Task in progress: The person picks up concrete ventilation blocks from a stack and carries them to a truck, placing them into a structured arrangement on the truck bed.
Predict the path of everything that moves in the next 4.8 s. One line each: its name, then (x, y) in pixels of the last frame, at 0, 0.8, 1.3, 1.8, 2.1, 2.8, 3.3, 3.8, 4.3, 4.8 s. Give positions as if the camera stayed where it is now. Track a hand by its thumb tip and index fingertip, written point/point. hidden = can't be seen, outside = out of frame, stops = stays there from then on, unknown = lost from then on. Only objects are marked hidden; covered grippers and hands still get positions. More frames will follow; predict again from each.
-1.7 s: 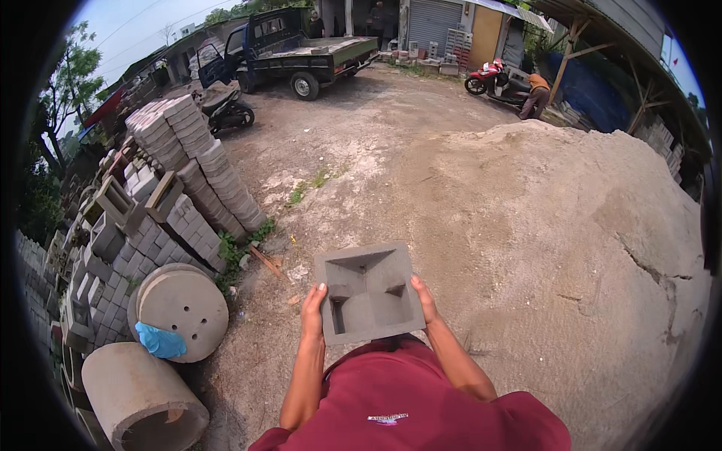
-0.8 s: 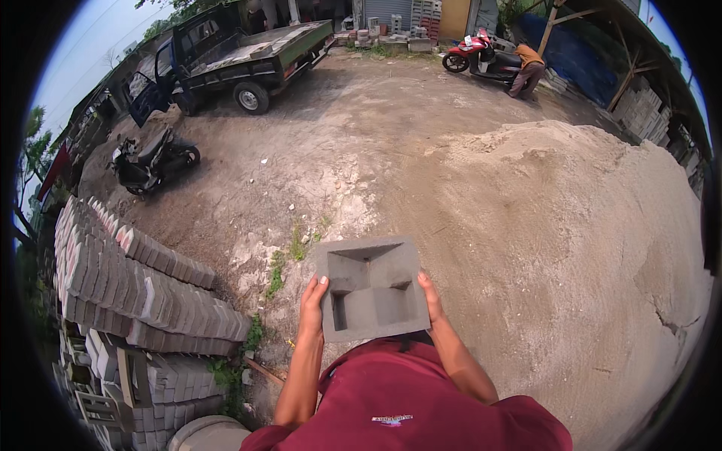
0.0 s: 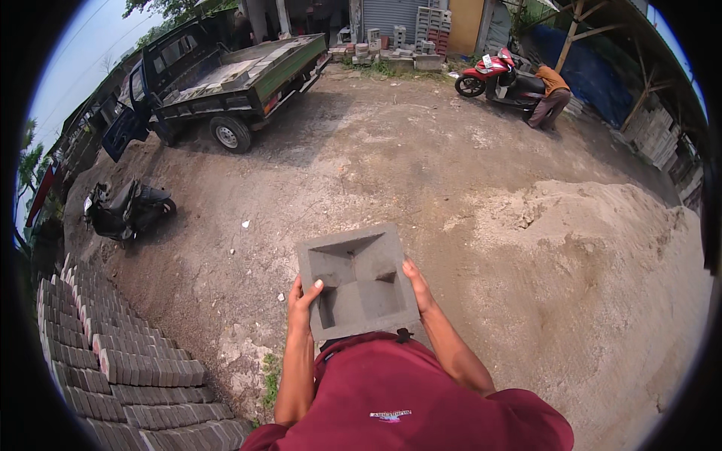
gray concrete ventilation block with angled recesses: (358, 282) (341, 107) (332, 77) (326, 63) (318, 52) (291, 42) (290, 52) stops
left hand: (321, 283)/(316, 270) (322, 109)/(319, 113) (315, 76)/(315, 80) (314, 60)/(311, 65) (307, 52)/(303, 57) (284, 44)/(278, 49) (287, 55)/(280, 59) (291, 56)/(284, 60) stops
right hand: (402, 251)/(389, 240) (365, 101)/(358, 107) (350, 74)/(346, 78) (342, 62)/(338, 65) (330, 49)/(325, 53) (296, 41)/(293, 43) (294, 51)/(291, 52) (298, 52)/(295, 52) stops

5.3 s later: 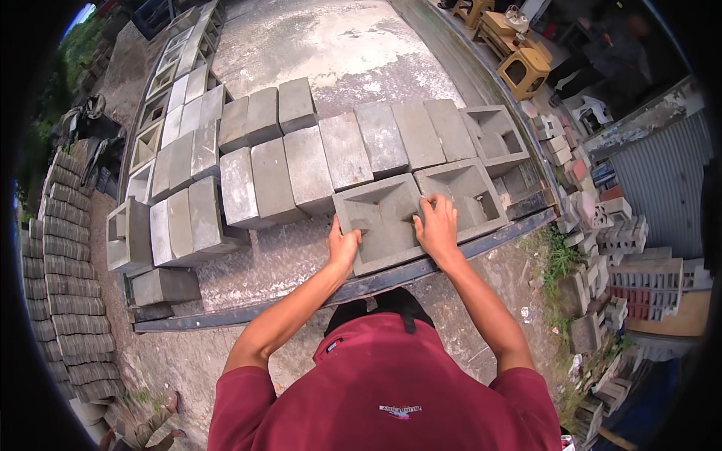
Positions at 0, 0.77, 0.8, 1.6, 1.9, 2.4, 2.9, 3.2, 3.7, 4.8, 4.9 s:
left hand: (359, 237)/(349, 211) (323, 263)/(326, 251) (317, 275)/(319, 263) (376, 435)/(372, 430) outside outside outside outside outside outside outside
right hand: (418, 220)/(425, 200) (385, 254)/(384, 243) (380, 265)/(377, 256) (363, 410)/(355, 405) (347, 447)/(342, 442) outside outside outside outside unknown

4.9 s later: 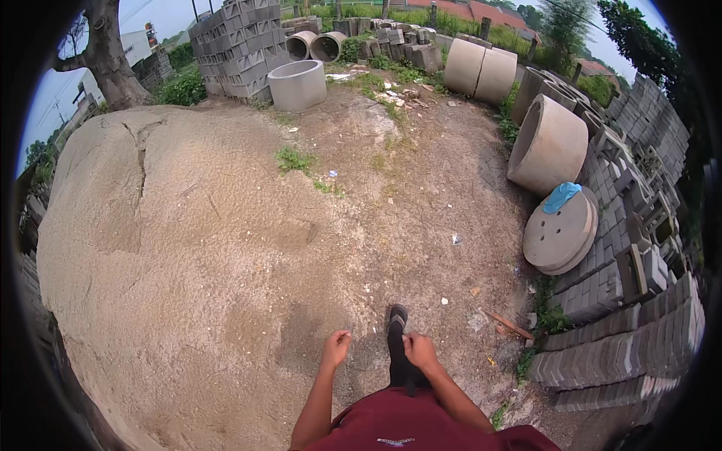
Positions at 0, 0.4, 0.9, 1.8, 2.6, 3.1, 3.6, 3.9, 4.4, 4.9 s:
left hand: (349, 334)/(348, 334) (358, 222)/(357, 224) (333, 136)/(332, 138) (343, 73)/(343, 75) (336, 54)/(336, 56) (330, 43)/(330, 44) (315, 40)/(314, 42) (307, 42)/(307, 44) (292, 39)/(292, 40) (276, 43)/(276, 44)
right hand: (405, 337)/(408, 338) (390, 218)/(394, 221) (363, 129)/(366, 133) (360, 67)/(362, 69) (347, 47)/(349, 48) (339, 38)/(340, 39) (324, 35)/(324, 35) (313, 35)/(314, 36) (296, 34)/(297, 35) (278, 39)/(278, 40)

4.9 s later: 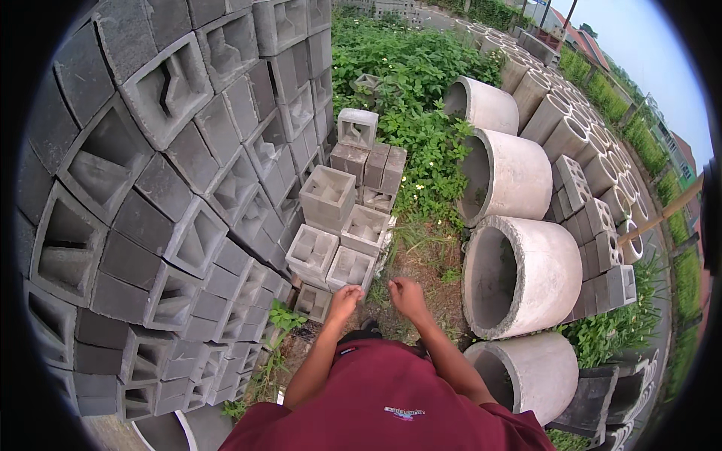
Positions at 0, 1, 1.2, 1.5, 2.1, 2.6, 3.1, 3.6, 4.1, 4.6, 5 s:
gray concrete ventilation block with stepped square recesses: (328, 195) (325, 194) (328, 199) (327, 207) (354, 217) (402, 350) outside outside hidden hidden hidden
left hand: (358, 289)/(360, 289) (335, 215)/(315, 227) (336, 215)/(318, 228) (338, 223)/(321, 232) (361, 232)/(350, 253) (424, 369)/(413, 371) outside outside unknown
right hand: (391, 284)/(393, 284) (344, 186)/(344, 167) (341, 194)/(337, 185) (342, 197)/(337, 195) (362, 203)/(351, 203) (362, 321)/(363, 333) outside outside unknown

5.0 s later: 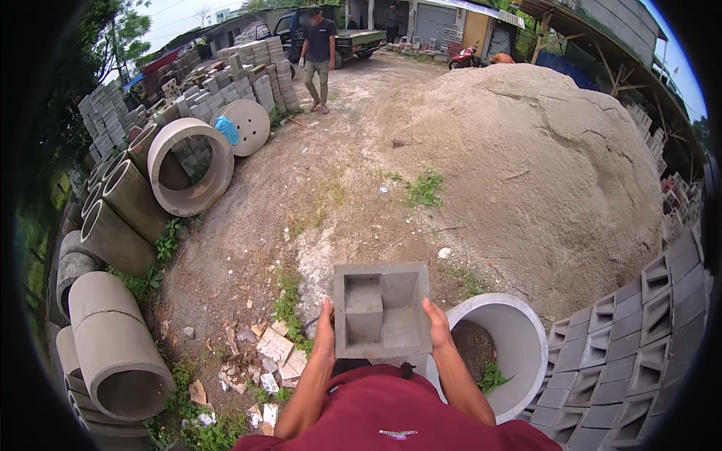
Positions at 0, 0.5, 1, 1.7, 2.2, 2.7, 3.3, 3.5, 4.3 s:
gray concrete ventilation block with stepped square recesses: (382, 309) (360, 168) (361, 107) (358, 79) (360, 66) (363, 56) (365, 50) (366, 48) (373, 47)
left hand: (330, 300)/(347, 300) (328, 157)/(339, 165) (340, 103)/(346, 109) (345, 75)/(347, 82) (349, 64)/(351, 68) (355, 54)/(355, 58) (360, 48)/(359, 52) (361, 47)/(360, 50) (368, 45)/(368, 47)
right hand: (426, 300)/(413, 298) (391, 162)/(384, 167) (382, 102)/(377, 108) (369, 75)/(368, 80) (369, 62)/(368, 65) (369, 54)/(370, 57) (371, 48)/(372, 52) (372, 46)/(373, 50) (378, 47)/(380, 49)

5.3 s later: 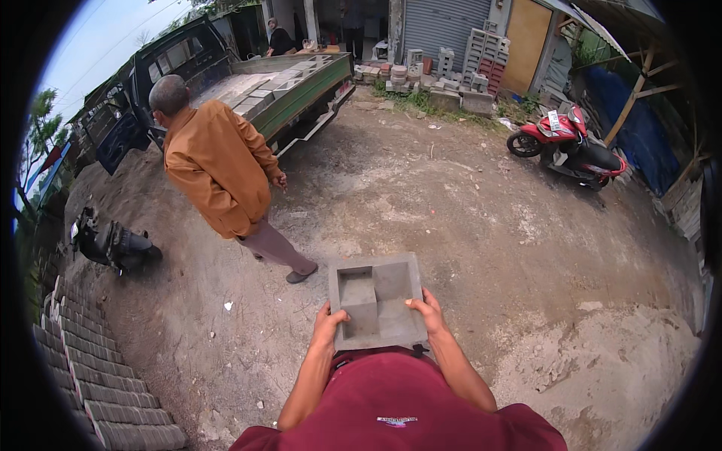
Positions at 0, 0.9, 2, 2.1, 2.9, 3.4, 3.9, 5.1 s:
gray concrete ventilation block with stepped square recesses: (378, 301) (340, 145) (288, 88) (287, 87) (257, 95) (256, 106) (257, 118) (253, 126)
left hand: (346, 318)/(345, 301) (326, 153)/(323, 154) (283, 92)/(276, 97) (282, 92)/(275, 97) (252, 102)/(249, 108) (260, 110)/(244, 106) (258, 127)/(247, 119) (253, 133)/(242, 124)
right hand: (408, 303)/(410, 288) (357, 138)/(355, 139) (298, 80)/(295, 83) (296, 80)/(293, 83) (264, 87)/(257, 85) (266, 106)/(251, 105) (267, 119)/(252, 117) (259, 116)/(265, 125)

